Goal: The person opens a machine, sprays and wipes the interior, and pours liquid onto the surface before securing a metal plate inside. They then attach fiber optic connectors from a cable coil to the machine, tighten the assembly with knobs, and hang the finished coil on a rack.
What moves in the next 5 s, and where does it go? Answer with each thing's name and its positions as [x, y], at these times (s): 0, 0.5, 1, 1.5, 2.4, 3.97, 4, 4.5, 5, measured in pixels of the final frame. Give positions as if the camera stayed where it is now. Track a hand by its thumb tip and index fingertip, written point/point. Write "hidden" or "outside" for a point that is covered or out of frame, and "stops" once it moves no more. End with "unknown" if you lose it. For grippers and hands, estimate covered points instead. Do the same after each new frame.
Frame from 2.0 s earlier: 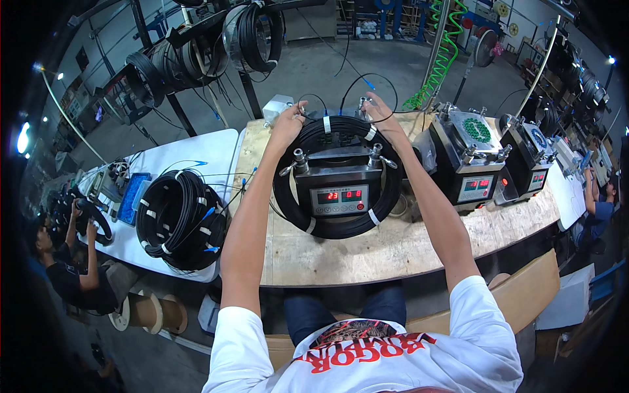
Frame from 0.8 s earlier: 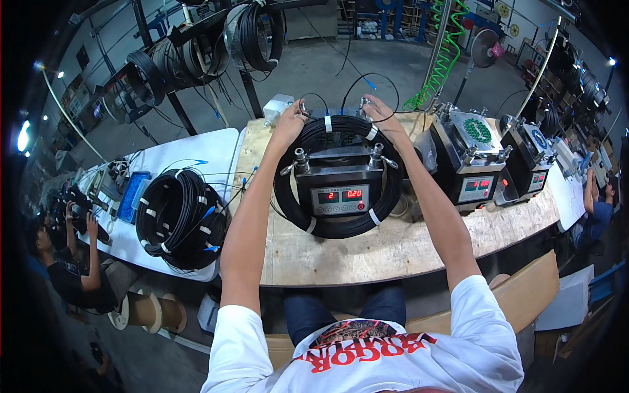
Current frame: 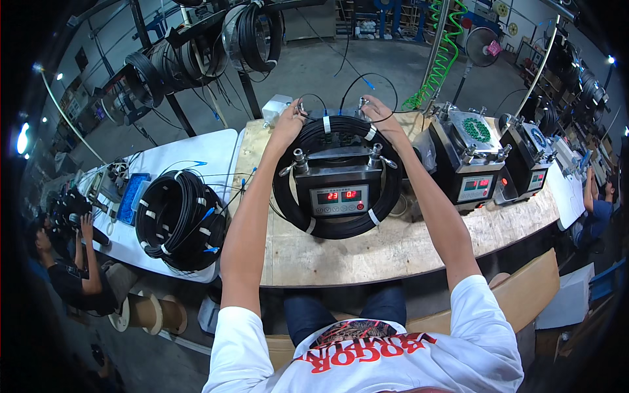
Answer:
left hand: [301, 118]/[301, 99] [302, 118]/[300, 99] [303, 118]/[301, 99] [303, 118]/[302, 100] [303, 119]/[302, 99] [291, 97]/[298, 103] stops
right hand: [363, 109]/[363, 98] [364, 109]/[364, 99] [363, 109]/[363, 99] [363, 110]/[363, 98] [363, 111]/[364, 98] [381, 94]/[369, 100] stops

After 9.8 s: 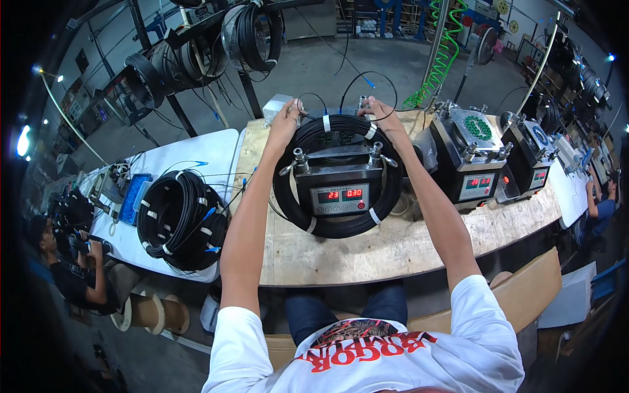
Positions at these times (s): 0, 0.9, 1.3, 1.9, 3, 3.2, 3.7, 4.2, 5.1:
right hand: [369, 99]/[363, 104] [371, 103]/[365, 102] [369, 91]/[373, 106] [368, 94]/[366, 104] [360, 95]/[368, 88] [353, 100]/[358, 93] [362, 101]/[352, 89] [381, 125]/[379, 126] [382, 127]/[380, 126]

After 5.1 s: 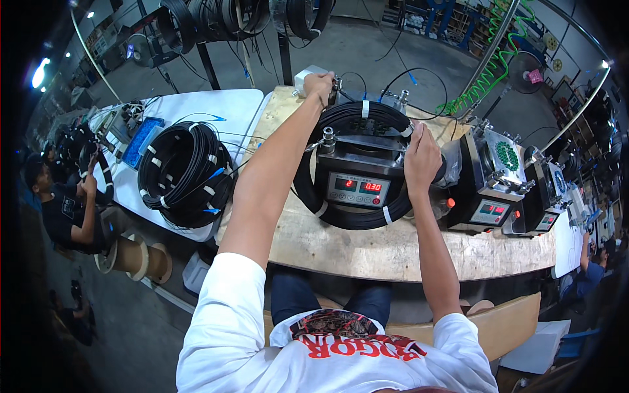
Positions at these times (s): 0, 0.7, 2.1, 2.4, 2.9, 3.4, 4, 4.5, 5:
left hand: [327, 70]/[331, 78] [323, 109]/[317, 92] [338, 151]/[320, 141] [335, 152]/[313, 123] [334, 155]/[315, 125] stops
right hand: [417, 127]/[414, 124] [421, 137]/[419, 127] [421, 153]/[427, 140] [414, 161]/[419, 161] [414, 164]/[424, 162] [420, 166]/[431, 163] [392, 164]/[400, 167] [381, 66]/[379, 58] [377, 105]/[373, 98]

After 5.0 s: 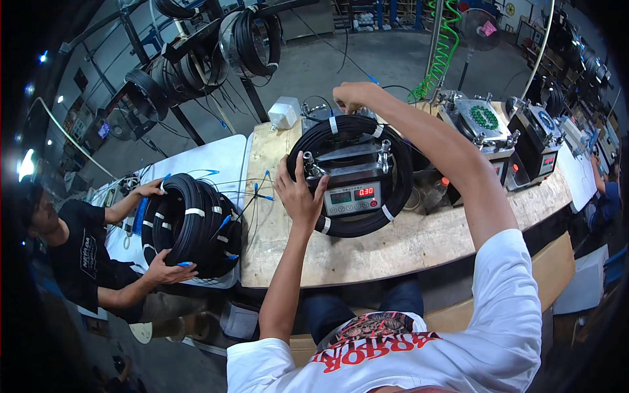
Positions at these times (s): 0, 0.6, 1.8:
blue fiber optic connector: [346, 109] [348, 94] [362, 95]
left hand: [324, 175]/[299, 154] [310, 165]/[294, 151] [328, 115]/[331, 110]
right hand: [352, 115]/[347, 110] [352, 99]/[354, 91] [363, 97]/[368, 94]

